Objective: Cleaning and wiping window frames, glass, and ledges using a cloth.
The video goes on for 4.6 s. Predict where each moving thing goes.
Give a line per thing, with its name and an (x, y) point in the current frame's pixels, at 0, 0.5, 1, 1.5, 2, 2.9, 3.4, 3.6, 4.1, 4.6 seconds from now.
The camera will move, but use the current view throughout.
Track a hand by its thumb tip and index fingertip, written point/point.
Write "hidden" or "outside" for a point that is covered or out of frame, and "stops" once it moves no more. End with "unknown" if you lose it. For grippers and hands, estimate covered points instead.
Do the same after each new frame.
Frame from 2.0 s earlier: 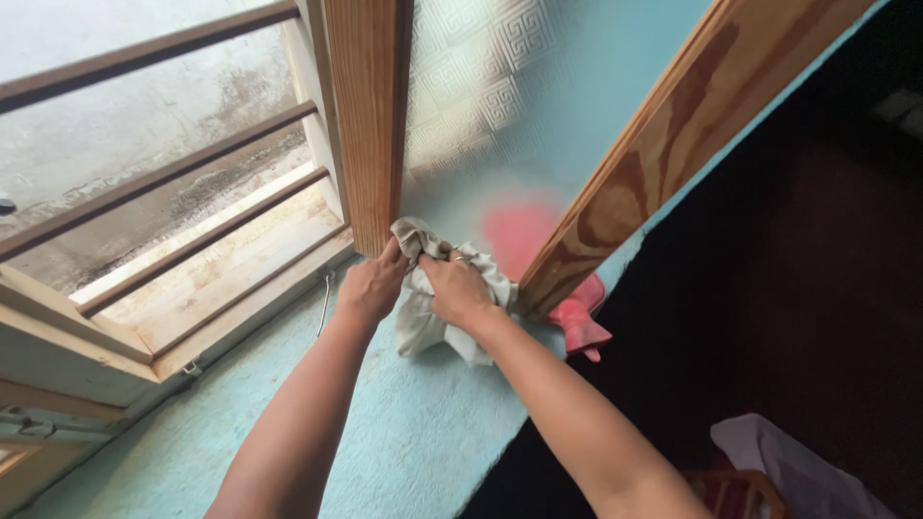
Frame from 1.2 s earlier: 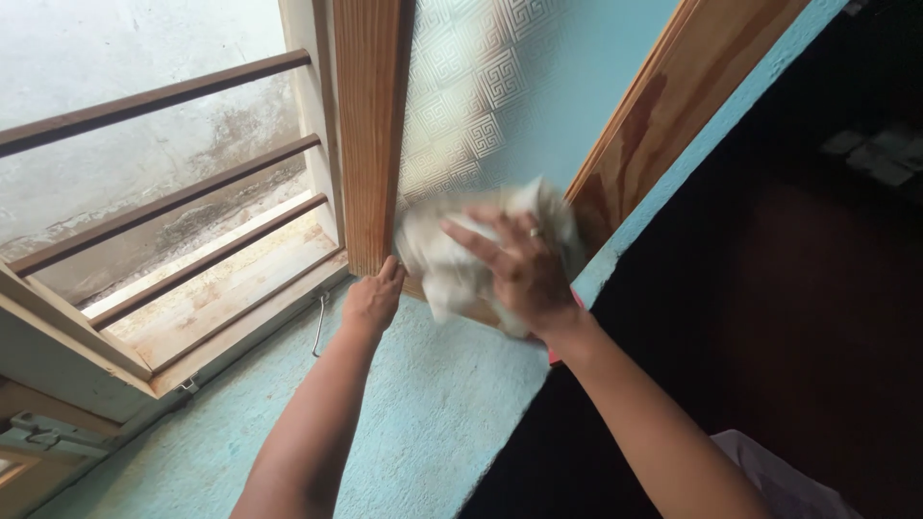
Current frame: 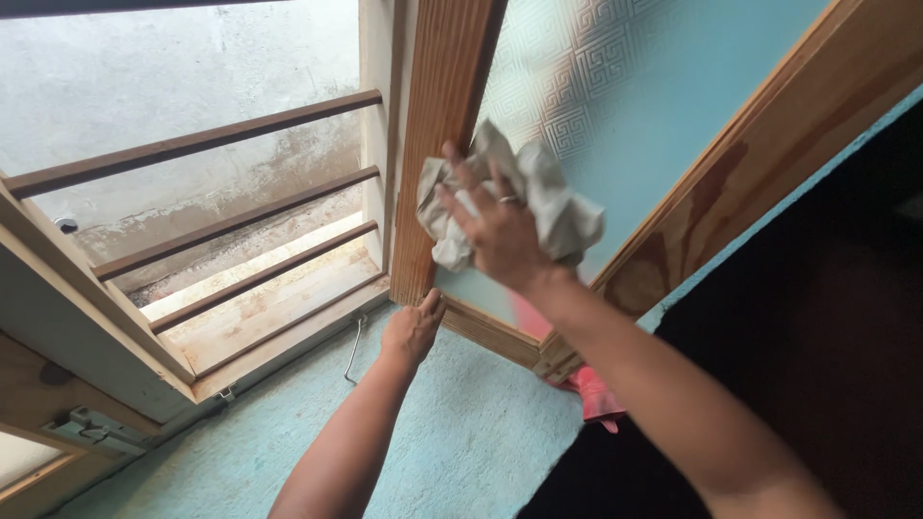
off-white cleaning cloth: (512, 202) (498, 277) (507, 265) (576, 282) (539, 334) (457, 324) (450, 381) (438, 372) (493, 369) (503, 374)
left hand: (430, 318)/(442, 301) (433, 320)/(444, 311) (434, 322)/(447, 304) (432, 323)/(446, 299) (435, 322)/(445, 308) (380, 359)/(386, 329) (395, 318)/(406, 322) (386, 311)/(411, 319) (376, 283)/(411, 295) (382, 284)/(420, 292)
right hand: (475, 217)/(441, 192) (477, 288)/(455, 269) (482, 278)/(460, 253) (545, 317)/(530, 269) (521, 348)/(512, 332) (434, 344)/(422, 336) (479, 376)/(460, 365) (466, 367)/(444, 350) (516, 358)/(496, 332) (541, 358)/(523, 344)

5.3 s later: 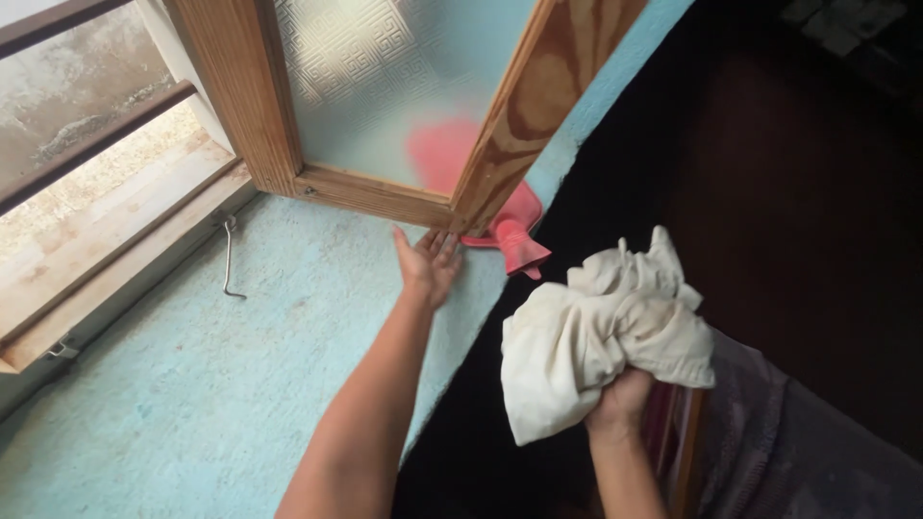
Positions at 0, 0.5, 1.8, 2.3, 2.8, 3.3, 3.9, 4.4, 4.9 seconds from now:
off-white cleaning cloth: (606, 334) (557, 357) (457, 351) (337, 297) (612, 404) (311, 388) (178, 441) (457, 452) (449, 418)
pink hot water bottle: (479, 190) (479, 190) (517, 146) (525, 171) stops
wooden window sash with patterned glass: (404, 72) (454, 79) stops
metal window stay hook: (228, 259) (228, 259) (228, 259) (228, 259) (228, 259) (228, 259) (243, 303) (267, 291) (267, 291)
left hand: (391, 228)/(441, 227) (444, 269)/(439, 270) (456, 294)/(463, 300) (351, 273)/(296, 257) (599, 410)/(635, 377) (354, 405)/(314, 356) (238, 466)/(179, 423) (450, 453)/(454, 409) (394, 400)/(391, 338)
right hand: (640, 326)/(612, 299) (574, 341)/(570, 332) (562, 165)/(561, 122) (592, 217)/(588, 195) (618, 290)/(615, 276) (493, 391)/(491, 340) (461, 392)/(457, 367) (480, 389)/(476, 356) (475, 423)/(448, 377)

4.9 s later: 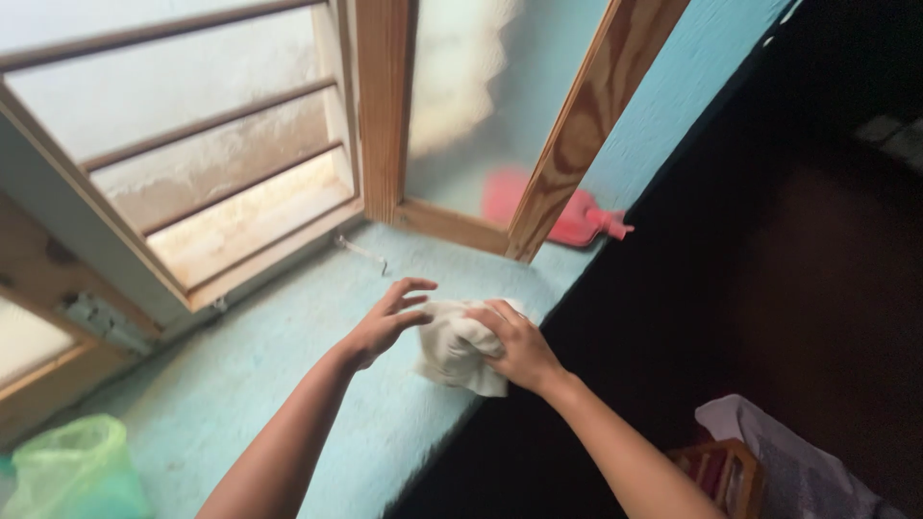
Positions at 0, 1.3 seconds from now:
off-white cleaning cloth: (464, 346) (435, 233)
left hand: (427, 324)/(431, 284) (393, 234)/(394, 202)
right hand: (484, 356)/(468, 314) (433, 252)/(409, 218)

